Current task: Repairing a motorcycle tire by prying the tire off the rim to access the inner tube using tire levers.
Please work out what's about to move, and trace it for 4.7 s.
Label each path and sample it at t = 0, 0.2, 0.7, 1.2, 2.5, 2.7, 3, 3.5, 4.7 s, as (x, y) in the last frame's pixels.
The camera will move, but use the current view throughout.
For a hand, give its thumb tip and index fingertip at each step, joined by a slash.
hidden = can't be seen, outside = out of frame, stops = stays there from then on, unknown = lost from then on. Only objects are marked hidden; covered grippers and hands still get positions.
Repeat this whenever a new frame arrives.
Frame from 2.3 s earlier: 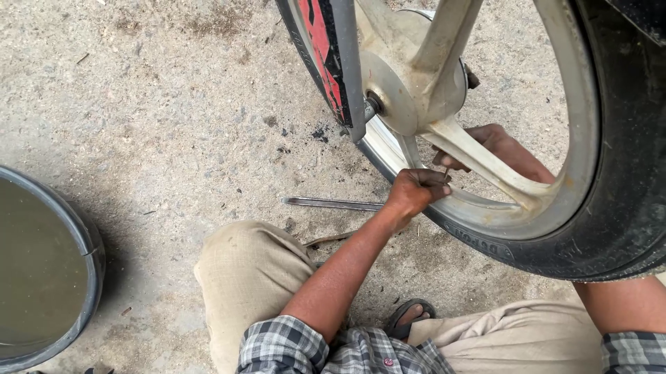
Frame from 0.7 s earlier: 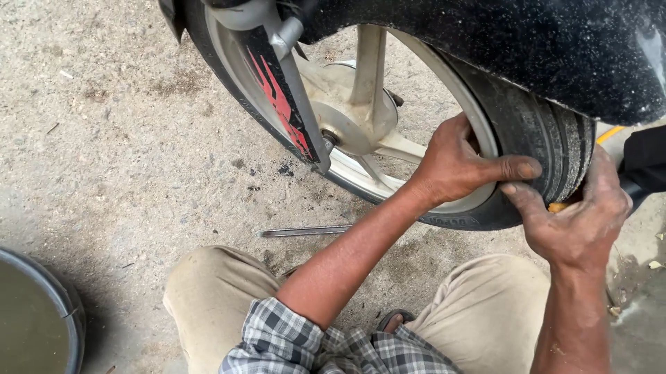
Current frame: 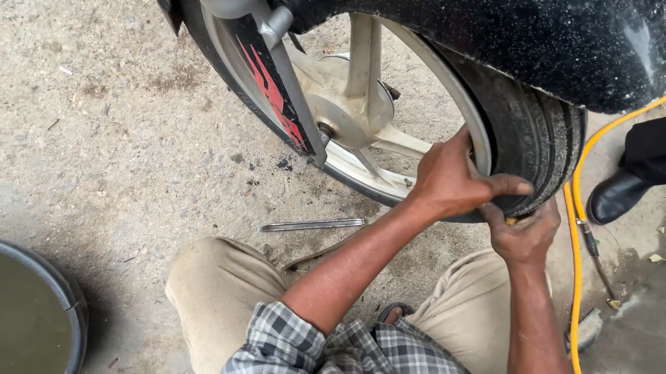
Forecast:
motorcycle front wheel with tire: (364, 102) (353, 107) (362, 97) (360, 96) (370, 89) (371, 87) (353, 95) (348, 104) (354, 103)
small yellow-handled valve tool: (511, 220) (503, 222) (480, 228) (636, 154) (531, 201) (536, 192) (587, 197) (495, 219) (482, 219)
left hand: (522, 200)/(486, 140) (508, 195)/(469, 138) (439, 226)/(435, 179) (512, 149)/(486, 104) (477, 216)/(452, 174) (478, 204)/(450, 179) (503, 193)/(464, 165) (500, 214)/(483, 153) (402, 217)/(396, 184)
right hand: (473, 208)/(507, 178) (473, 210)/(506, 182) (449, 219)/(469, 197) (592, 159)/(611, 123) (483, 194)/(531, 147) (489, 176)/(532, 145) (516, 181)/(579, 125) (456, 210)/(475, 188) (448, 212)/(466, 199)

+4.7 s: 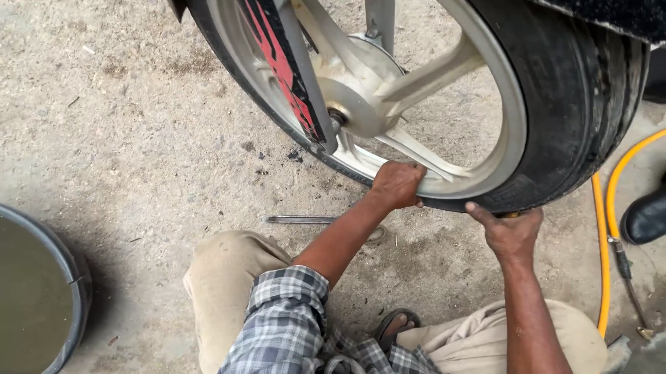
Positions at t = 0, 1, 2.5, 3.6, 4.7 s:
motorcycle front wheel with tire: (375, 88) (370, 90) (390, 79) (405, 60) (414, 71)
small yellow-handled valve tool: (510, 215) (533, 211) hidden (664, 170) outside
left hand: (423, 211)/(418, 175) (530, 199)/(502, 140) (362, 101)/(355, 95) (378, 101)/(362, 89) (381, 115)/(368, 107)
right hand: (472, 205)/(493, 193) (491, 196)/(518, 175) (590, 232)/(599, 217) (580, 165)/(628, 138) (628, 146)/(629, 107)

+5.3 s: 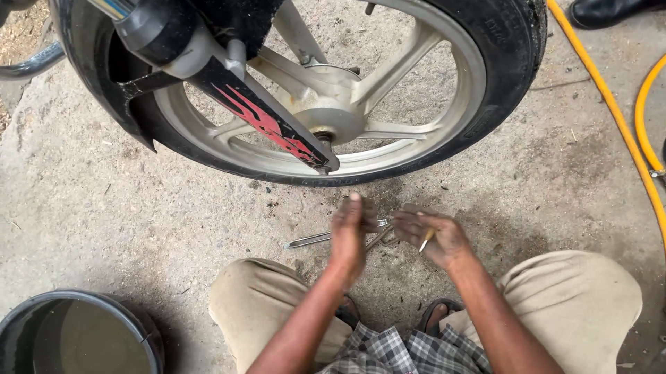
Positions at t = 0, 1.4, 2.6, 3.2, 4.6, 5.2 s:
small yellow-handled valve tool: (427, 239) (505, 185) stops
shiny steel tire lever: (323, 238) (335, 233) (385, 226) (367, 237) (392, 204) (410, 226)
rusty tire lever with loop handle: (377, 239) (347, 265) (402, 221) (368, 226) (406, 210) (412, 245)
left hand: (351, 193)/(358, 206) (304, 135)/(260, 125) outside outside (256, 350)/(260, 345) (158, 307)/(172, 297)
right hand: (417, 213)/(407, 204) (386, 243)/(366, 221) (428, 214)/(419, 206) (417, 225)/(410, 220) (446, 219)/(437, 218) (422, 254)/(419, 257)

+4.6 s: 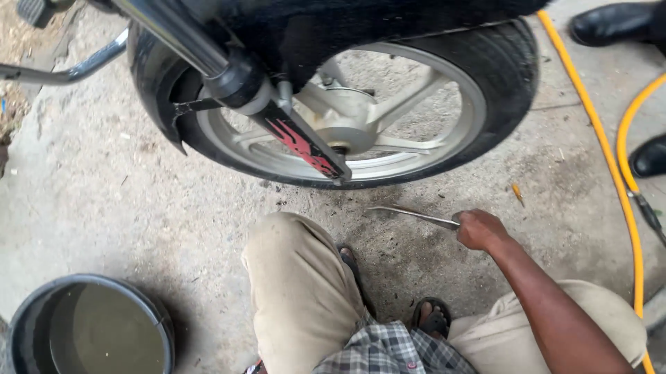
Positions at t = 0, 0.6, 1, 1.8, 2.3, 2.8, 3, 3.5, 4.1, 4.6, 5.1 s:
motorcycle front wheel with tire: (341, 116) (341, 116) (341, 116) (330, 123) (327, 124) (331, 125) (330, 126) (333, 122) (335, 119) (343, 120) (346, 124)
shiny steel tire lever: (416, 214) (431, 231) (415, 234) (425, 241) stops
rusty tire lever with loop handle: (429, 219) (433, 252) (419, 256) (477, 226) (545, 170) (582, 110) (620, 77) (589, 44) (603, 59) (588, 90) (600, 128)
left hand: (283, 351)/(285, 347) (209, 313)/(219, 303) (183, 285)/(178, 272) (482, 54)/(454, 47) (478, 52)/(448, 49) (478, 53)/(454, 53) (472, 54)/(439, 54) (472, 55)/(443, 50) (472, 55)/(438, 50) (475, 51)/(442, 43) (451, 86)/(428, 89)
right hand: (467, 229)/(458, 227) (443, 260)/(440, 263) (418, 289)/(414, 286) (485, 283)/(490, 258) (600, 225)/(584, 208) outside outside outside outside outside (620, 157)/outside

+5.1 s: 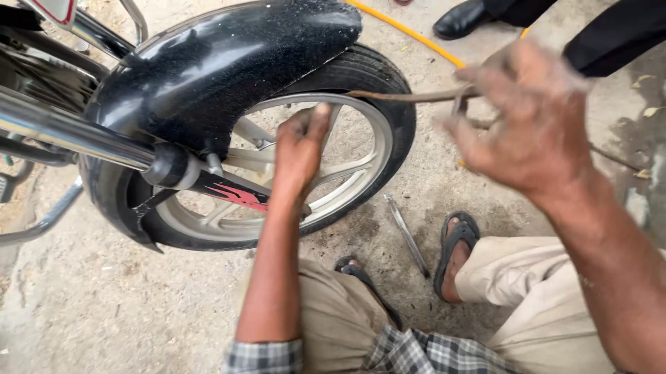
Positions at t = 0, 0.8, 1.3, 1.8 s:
shiny steel tire lever: (407, 236) (407, 236) (411, 242) (415, 249)
rusty tire lever with loop handle: (421, 98) (397, 111) (372, 109) (372, 92)
left hand: (330, 107)/(322, 115) (530, 130)/(507, 69) (509, 150)/(492, 124) (501, 138)/(498, 91)
right hand: (445, 111)/(468, 73) (489, 152)/(513, 66) (405, 256)/(407, 239) (411, 230)/(412, 224)

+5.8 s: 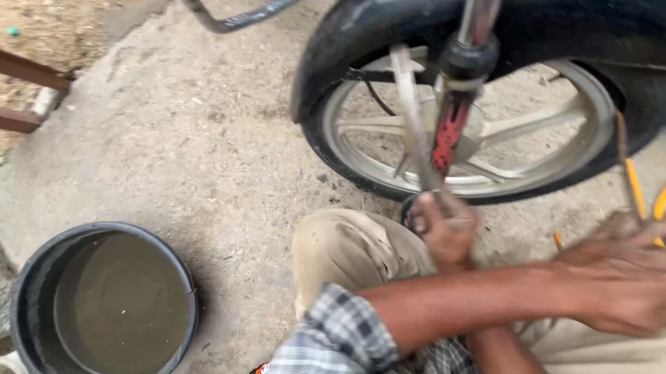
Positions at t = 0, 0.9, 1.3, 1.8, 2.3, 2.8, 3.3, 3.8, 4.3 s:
shiny steel tire lever: (414, 125) (625, 206) outside outside outside (665, 185) (642, 213) (626, 207) (601, 204)
rusty tire lever with loop handle: (626, 166) (635, 163) (665, 150) outside outside (620, 161) (603, 160) (615, 150) (608, 151)
left hand: (665, 345)/outside outside/(665, 273) outside/(661, 277) outside outside (641, 246)/(580, 174) (598, 245)/(568, 172) (599, 242)/(569, 162) (601, 238)/(571, 167)
right hand: (432, 202)/(429, 180) (655, 280)/(657, 259) outside outside outside outside (646, 273)/(636, 279) (608, 268)/(611, 281) (584, 266)/(581, 264)

